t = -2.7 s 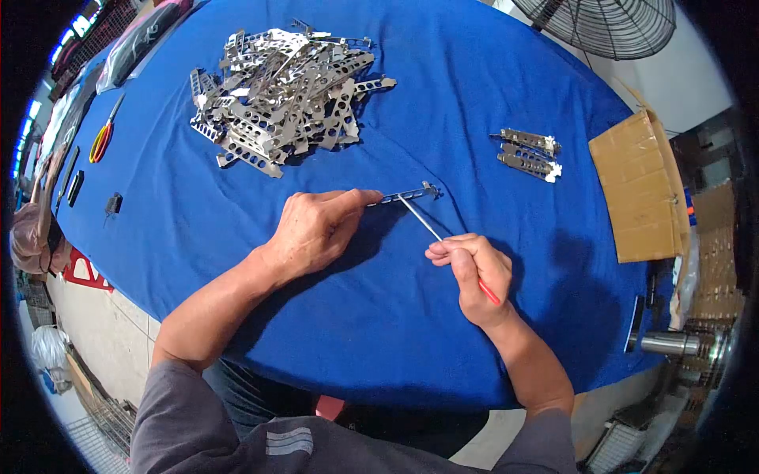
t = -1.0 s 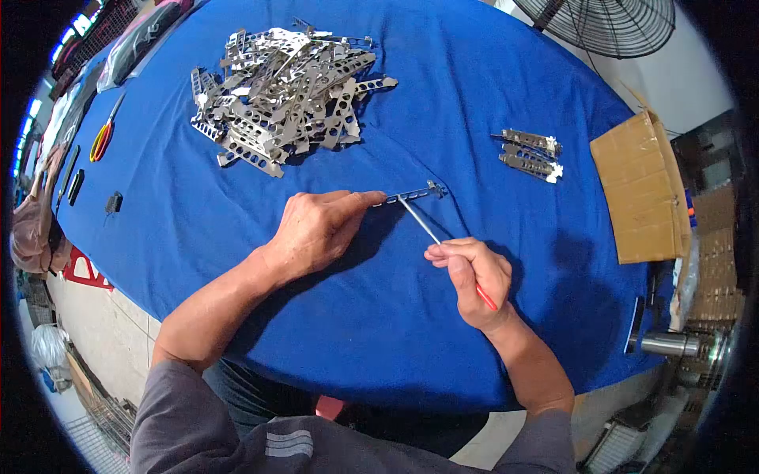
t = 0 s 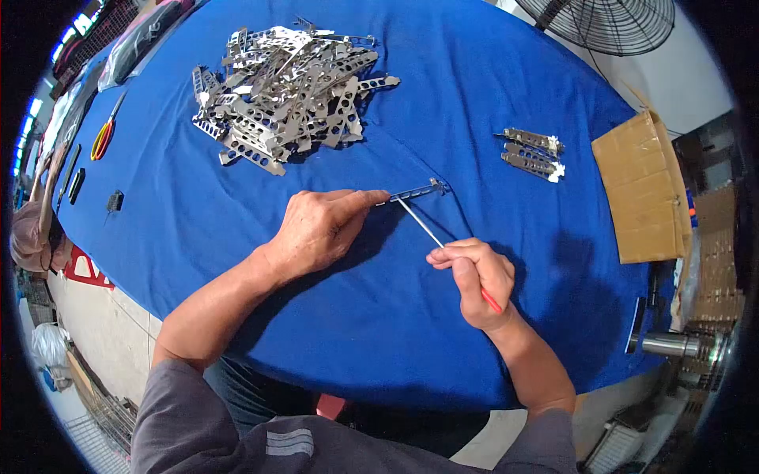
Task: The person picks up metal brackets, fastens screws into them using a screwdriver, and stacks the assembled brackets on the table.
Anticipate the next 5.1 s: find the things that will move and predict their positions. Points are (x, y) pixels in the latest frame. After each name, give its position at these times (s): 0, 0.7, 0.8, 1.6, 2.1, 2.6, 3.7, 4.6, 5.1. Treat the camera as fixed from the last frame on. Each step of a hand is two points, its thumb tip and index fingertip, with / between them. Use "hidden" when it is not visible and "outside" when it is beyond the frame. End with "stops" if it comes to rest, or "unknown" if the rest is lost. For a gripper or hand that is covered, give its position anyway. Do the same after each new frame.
thin red-handled metal tool: (449, 255) (444, 250) (447, 255) (454, 263) (457, 261) (462, 271) (446, 272) stops
right hand: (455, 255)/(447, 255) (442, 256)/(439, 251) (443, 257)/(442, 252) (449, 259)/(446, 259) (448, 260)/(454, 265) (459, 264)/(458, 270) (434, 277)/(442, 274) (430, 270)/(438, 268) (436, 270)/(442, 266)

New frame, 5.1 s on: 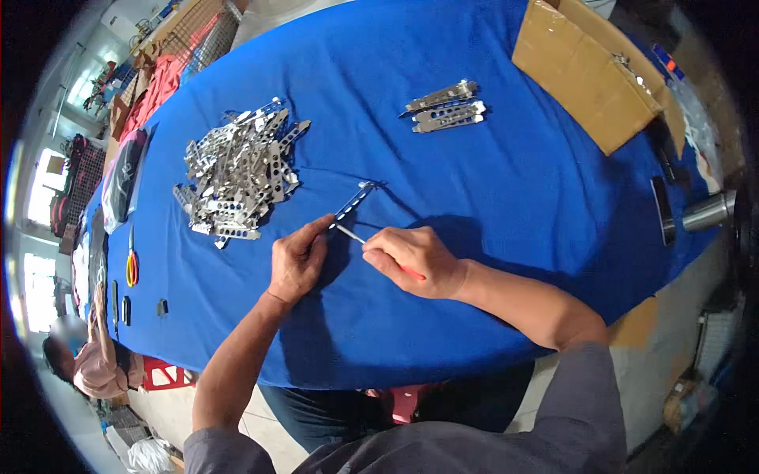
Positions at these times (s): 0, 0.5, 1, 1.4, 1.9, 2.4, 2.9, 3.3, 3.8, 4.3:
thin red-handled metal tool: (379, 251) (380, 254) (378, 253) (380, 251) (378, 252) (376, 253) (378, 252) (376, 254) (382, 266) (380, 271)
perforated metal bracket: (349, 207) (346, 208) (348, 207) (346, 209) (348, 208) (348, 209) (348, 208) (347, 208) (335, 197) (450, 117)
left hand: (320, 237)/(329, 218) (318, 236)/(328, 218) (320, 234)/(328, 215) (321, 236)/(329, 217) (320, 236)/(328, 217) (321, 237)/(329, 217) (322, 235)/(329, 216) (321, 238)/(329, 216) (316, 221)/(320, 207) (416, 141)/(419, 116)
right hand: (369, 257)/(373, 252) (369, 260)/(376, 256) (367, 260)/(374, 254) (365, 258)/(371, 252) (367, 258)/(374, 252) (368, 255)/(370, 254) (370, 255)/(373, 254) (370, 255)/(372, 256) (372, 274)/(383, 270) (367, 280)/(381, 271)

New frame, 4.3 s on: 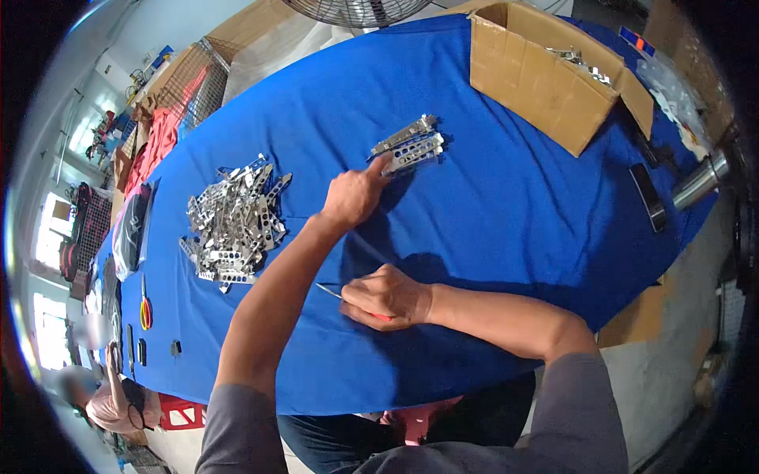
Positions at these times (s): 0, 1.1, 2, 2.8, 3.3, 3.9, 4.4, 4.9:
thin red-handled metal tool: (355, 302) (351, 300) (352, 299) (349, 278) stops
perforated metal bracket: (264, 223) hidden (304, 248) (300, 269) stops
left hand: (383, 181)/(383, 158) (269, 214)/(255, 213) (284, 254)/(273, 245) (287, 284)/(291, 274) stops
right hand: (344, 311)/(356, 302) (344, 304)/(356, 302) (342, 304)/(357, 301) (346, 275)/(347, 278) (348, 281)/(349, 282) (350, 271)/(350, 277) stops

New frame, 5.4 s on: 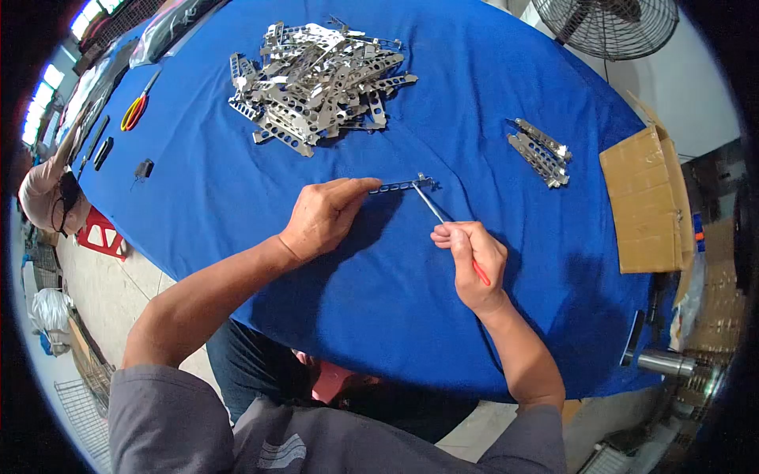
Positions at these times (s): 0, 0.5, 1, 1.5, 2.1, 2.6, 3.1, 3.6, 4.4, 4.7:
right hand: (452, 230)/(444, 229) (457, 227)/(447, 227) (462, 223)/(449, 226) (471, 231)/(454, 235) (450, 233)/(443, 233) (449, 231)/(444, 231) (449, 232)/(444, 231) (441, 240)/(438, 234) (448, 238)/(441, 230) (450, 238)/(441, 231)

